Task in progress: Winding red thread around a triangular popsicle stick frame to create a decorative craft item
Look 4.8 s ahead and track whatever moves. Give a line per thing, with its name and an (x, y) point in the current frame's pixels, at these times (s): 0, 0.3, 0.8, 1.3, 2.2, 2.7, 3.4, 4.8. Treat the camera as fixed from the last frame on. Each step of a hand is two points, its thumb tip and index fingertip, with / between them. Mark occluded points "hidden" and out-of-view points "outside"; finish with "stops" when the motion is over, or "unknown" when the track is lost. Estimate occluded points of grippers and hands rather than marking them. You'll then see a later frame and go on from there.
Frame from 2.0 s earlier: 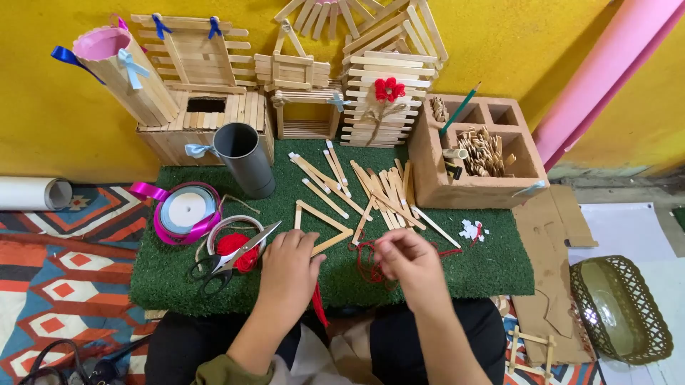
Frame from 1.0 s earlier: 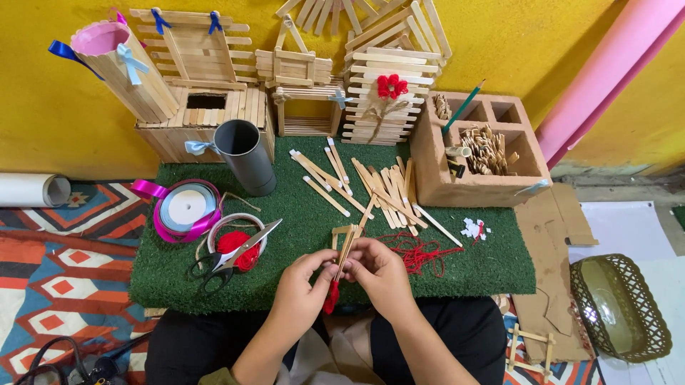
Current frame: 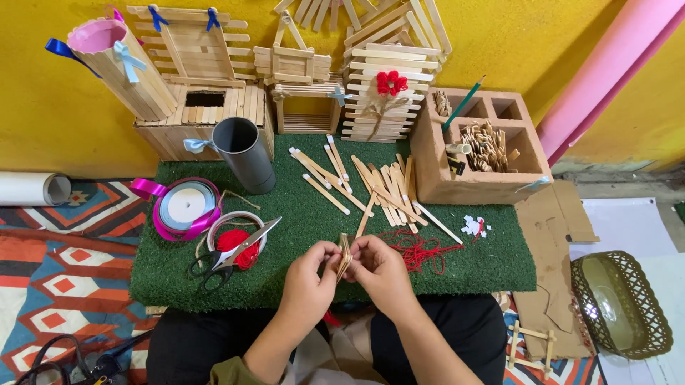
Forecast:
triangular popsicle stick frame: (344, 258) (312, 233) (311, 235) (321, 236) (320, 235) (322, 236) (320, 236) (331, 236)
red thread strand: (349, 260) (336, 255) (340, 252) (344, 252) (354, 253) (344, 252) (344, 251) (360, 274)
left hand: (337, 262)/(342, 257) (318, 243)/(318, 233) (327, 245)/(327, 242) (334, 256)/(346, 248) (337, 254)/(341, 247) (340, 259)/(340, 252) (336, 256)/(337, 248) (340, 262)/(344, 244)
right hand: (347, 263)/(349, 254) (344, 263)/(343, 258) (350, 265)/(350, 258) (350, 260)/(348, 260) (376, 245)/(360, 248) (347, 257)/(345, 250) (349, 261)/(349, 253) (385, 309)/(386, 313)

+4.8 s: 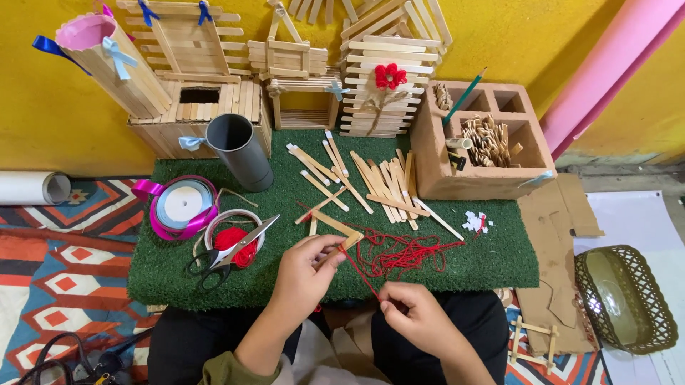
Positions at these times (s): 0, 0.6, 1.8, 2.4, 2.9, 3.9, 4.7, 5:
triangular popsicle stick frame: (331, 235) (332, 235) (361, 241) (353, 253) (356, 251) stops
red thread strand: (361, 274) (354, 274) (381, 258) (371, 277) (378, 264) (362, 269) (347, 282) (349, 278)
left hand: (340, 262)/(345, 243) (347, 267)/(353, 253) (349, 270)/(341, 243) (333, 259)/(345, 272) (339, 263)/(344, 273) (335, 262)/(339, 273) (341, 267)/(345, 273) (341, 266)/(346, 274)
right hand: (386, 309)/(387, 314) (387, 273)/(379, 256) (388, 263)/(382, 274) (373, 286)/(380, 303) (381, 265)/(377, 258) (374, 276)/(370, 257) (345, 291)/(345, 278) (356, 283)/(353, 273)

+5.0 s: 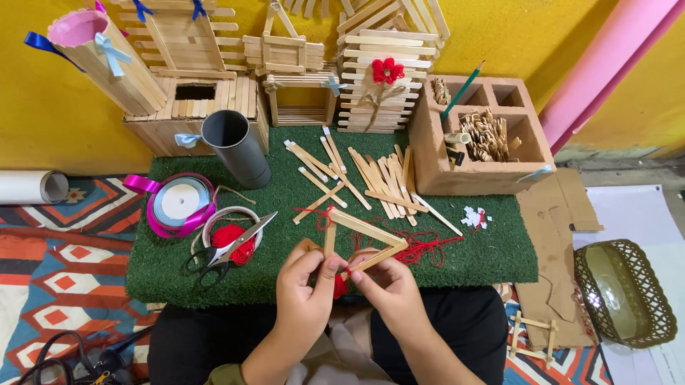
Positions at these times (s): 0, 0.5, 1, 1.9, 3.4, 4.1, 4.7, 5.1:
triangular popsicle stick frame: (356, 244) (357, 245) (356, 245) (325, 228) (352, 232) (368, 244) (366, 244) (362, 242)
red thread strand: (348, 273) (343, 278) (343, 282) (327, 283) hidden hidden hidden hidden
left hand: (339, 261)/(345, 269) (341, 262)/(344, 270) (337, 260)/(345, 269) (305, 241)/(316, 252) (331, 247)/(338, 256) (349, 258)/(351, 266) stops
right hand: (354, 278)/(352, 268) (348, 284)/(346, 272) (350, 290)/(345, 281) (348, 309)/(337, 298) (356, 280)/(342, 265) (349, 284)/(347, 271) (348, 286)/(367, 239) (343, 282)/(364, 239)

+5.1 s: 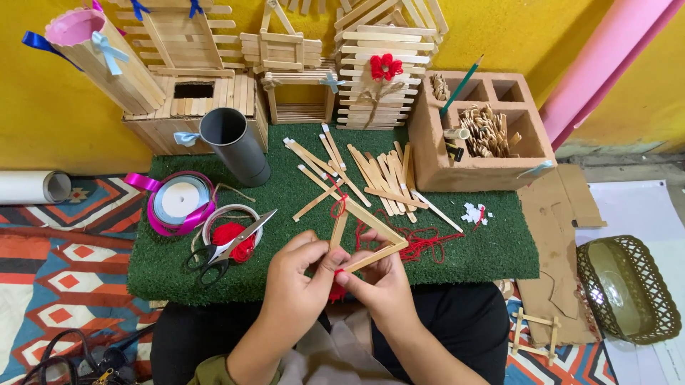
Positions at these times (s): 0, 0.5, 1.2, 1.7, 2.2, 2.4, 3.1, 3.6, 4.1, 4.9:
triangular popsicle stick frame: (360, 240) (356, 238) (356, 240) (353, 232) (346, 232) (344, 230) (326, 217) (349, 231) (342, 227) (336, 226)
left hand: (342, 256)/(345, 262) (336, 252)/(338, 262) (337, 254)/(342, 262) (333, 243)/(339, 252) (323, 238)/(332, 250) (321, 235)/(330, 247) (301, 223)/(312, 233) (328, 240)/(336, 252) (319, 236)/(328, 246) (316, 234)/(325, 241)
right hand: (341, 280)/(362, 236) (341, 277)/(359, 232) (333, 285)/(357, 240) (344, 282)/(342, 241) (328, 288)/(333, 312) (330, 293)/(332, 318) (362, 283)/(349, 272) (350, 297)/(346, 285) (359, 310)/(358, 302) (337, 294)/(333, 311)

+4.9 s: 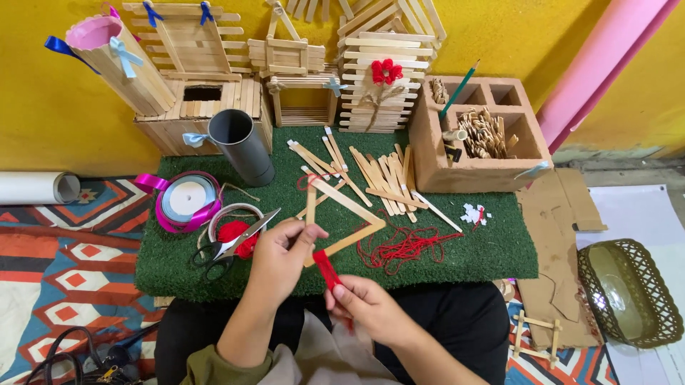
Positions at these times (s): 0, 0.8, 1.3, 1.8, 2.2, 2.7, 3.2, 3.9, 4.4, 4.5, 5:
triangular popsicle stick frame: (335, 222) (317, 230) (319, 241) (320, 237) (319, 229) (315, 217) stops
red thread strand: (307, 183) (307, 183) (297, 196) (472, 182) (545, 291) (417, 223) (359, 246) (525, 277) (415, 284) (418, 267) (365, 274)
left hand: (316, 232)/(325, 239) (301, 240)/(307, 244) (306, 244)/(311, 254) (305, 247)/(307, 234) (303, 240)/(299, 228) (301, 241)/(290, 218) (386, 284)/(388, 250) (379, 219)/(382, 187) (374, 279)/(377, 280) (362, 271)/(366, 273) (352, 251)/(357, 255)
right hand: (336, 290)/(332, 307) (336, 341)/(342, 346) (322, 204)/(318, 201) (514, 193)/(513, 182) outside/(661, 295) (459, 238)/(451, 236) (391, 253)/(388, 254) (526, 292)/(512, 279) (435, 256)/(431, 250) (466, 250)/(461, 243) (398, 281)/(394, 244)

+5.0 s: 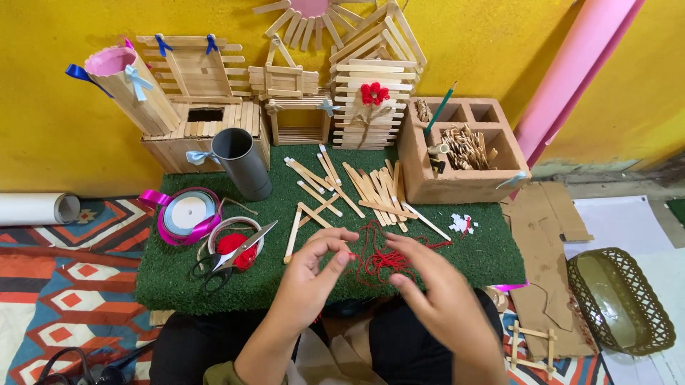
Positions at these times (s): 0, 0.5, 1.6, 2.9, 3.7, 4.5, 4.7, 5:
red thread strand: (352, 258) (344, 252) (324, 229) (343, 234) stops
left hand: (347, 255)/(351, 259) (324, 232)/(335, 230) (302, 214)/(302, 211) (305, 221)/(303, 212) (303, 220)/(300, 211) (300, 218)/(297, 210) (298, 216)/(295, 208) (297, 215)/(292, 206)
right hand: (390, 283)/(385, 249) (355, 269)/(353, 283) (341, 248)/(335, 253) (370, 252)/(367, 247) (372, 255)/(371, 238) (376, 255)/(375, 250) (378, 254)/(380, 251) (381, 255)/(383, 250)

